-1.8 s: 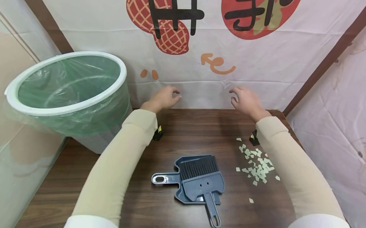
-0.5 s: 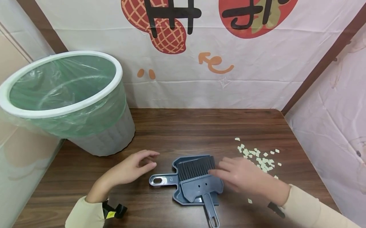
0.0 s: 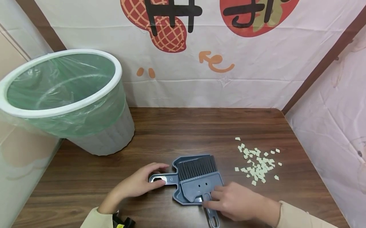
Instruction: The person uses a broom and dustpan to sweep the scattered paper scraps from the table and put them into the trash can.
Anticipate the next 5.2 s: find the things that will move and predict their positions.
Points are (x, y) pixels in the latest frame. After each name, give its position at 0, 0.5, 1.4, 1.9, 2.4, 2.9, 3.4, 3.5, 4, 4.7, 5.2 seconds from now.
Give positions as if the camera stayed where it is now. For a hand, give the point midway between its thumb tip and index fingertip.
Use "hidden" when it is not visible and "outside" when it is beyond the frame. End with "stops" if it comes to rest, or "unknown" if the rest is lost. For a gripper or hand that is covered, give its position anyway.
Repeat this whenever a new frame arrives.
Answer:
blue-gray hand broom with black bristles: (201, 182) (201, 183) (201, 183) (201, 185) (201, 182) (202, 175) (201, 165) (203, 163) (222, 141) (247, 130) (252, 126)
right hand: (202, 204) (201, 210) (200, 210) (198, 213) (197, 207) (198, 187) (204, 174) (207, 169) (229, 142) (248, 128) (250, 123)

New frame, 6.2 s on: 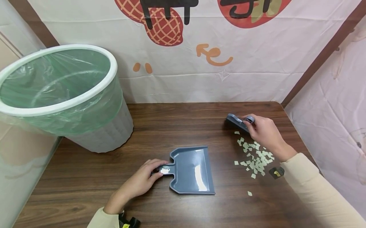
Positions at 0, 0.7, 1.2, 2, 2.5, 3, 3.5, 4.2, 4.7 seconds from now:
blue-gray hand broom with black bristles: (239, 123) (234, 134) (239, 141) (248, 170) (247, 179) (243, 167) (239, 157) (255, 146) (257, 151)
bunch of pale green paper scraps: (249, 153) (248, 154) (247, 158) (241, 157) stops
right hand: (235, 120) (231, 130) (236, 133) (243, 155) (240, 164) (236, 154) (233, 145) (250, 131) (254, 140)

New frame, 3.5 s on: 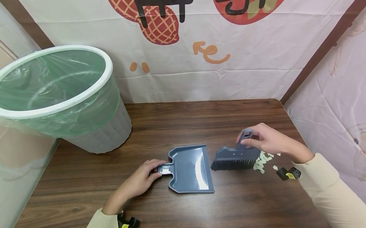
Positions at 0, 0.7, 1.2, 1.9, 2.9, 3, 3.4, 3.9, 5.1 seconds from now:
blue-gray hand broom with black bristles: (237, 155) (253, 144) (255, 149) (245, 152) (231, 136) (230, 139) (232, 148) (245, 148) (239, 155)
bunch of pale green paper scraps: (237, 156) (237, 156) (237, 156) (235, 158) (230, 159) (230, 159) (230, 160) (230, 163) (226, 165)
right hand: (231, 143) (247, 129) (252, 138) (241, 141) (233, 137) (233, 140) (234, 146) (238, 138) (233, 144)

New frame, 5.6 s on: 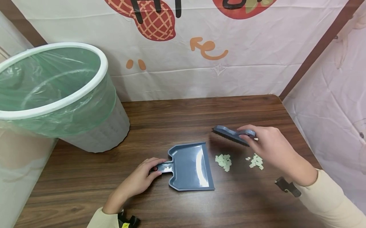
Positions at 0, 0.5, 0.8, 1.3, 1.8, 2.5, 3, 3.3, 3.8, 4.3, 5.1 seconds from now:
blue-gray hand broom with black bristles: (232, 134) (230, 141) (229, 149) (238, 145) (238, 155) (231, 158) (222, 157) (218, 158) (211, 158) (203, 159) (224, 150)
bunch of pale green paper scraps: (224, 162) (224, 162) (224, 162) (224, 162) (224, 162) (222, 163) (217, 163) (213, 164) (207, 164) (193, 171) (194, 171)
right hand: (231, 134) (232, 141) (231, 147) (232, 138) (232, 147) (221, 151) (213, 149) (207, 150) (201, 150) (200, 148) (218, 140)

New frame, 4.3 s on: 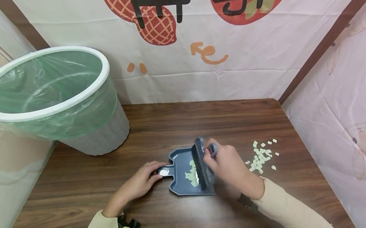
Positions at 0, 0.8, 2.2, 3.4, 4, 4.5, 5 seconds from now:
blue-gray hand broom with black bristles: (203, 162) (224, 153) (209, 155) (221, 151) (216, 150) (221, 144) (221, 145)
right hand: (200, 151) (218, 144) (208, 143) (217, 139) (216, 137) (219, 134) (217, 133)

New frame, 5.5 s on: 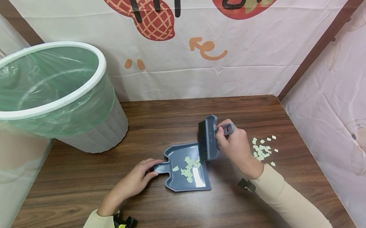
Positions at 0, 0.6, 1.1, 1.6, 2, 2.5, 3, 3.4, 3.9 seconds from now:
blue-gray plastic dustpan: (181, 167) (181, 167) (181, 167) (180, 168) (180, 168) (182, 168) (182, 167) (179, 164) (172, 158)
blue-gray hand broom with black bristles: (210, 138) (226, 143) (240, 148) (241, 154) stops
bunch of pale green paper scraps: (189, 168) (190, 168) (190, 168) (189, 169) (190, 169) (191, 168) (191, 167) (188, 164) (182, 159)
left hand: (154, 166) (154, 166) (153, 167) (153, 167) (153, 167) (154, 167) (153, 165) (149, 164) (141, 159)
right hand: (211, 129) (225, 128) (238, 132) (239, 139) (237, 141) stops

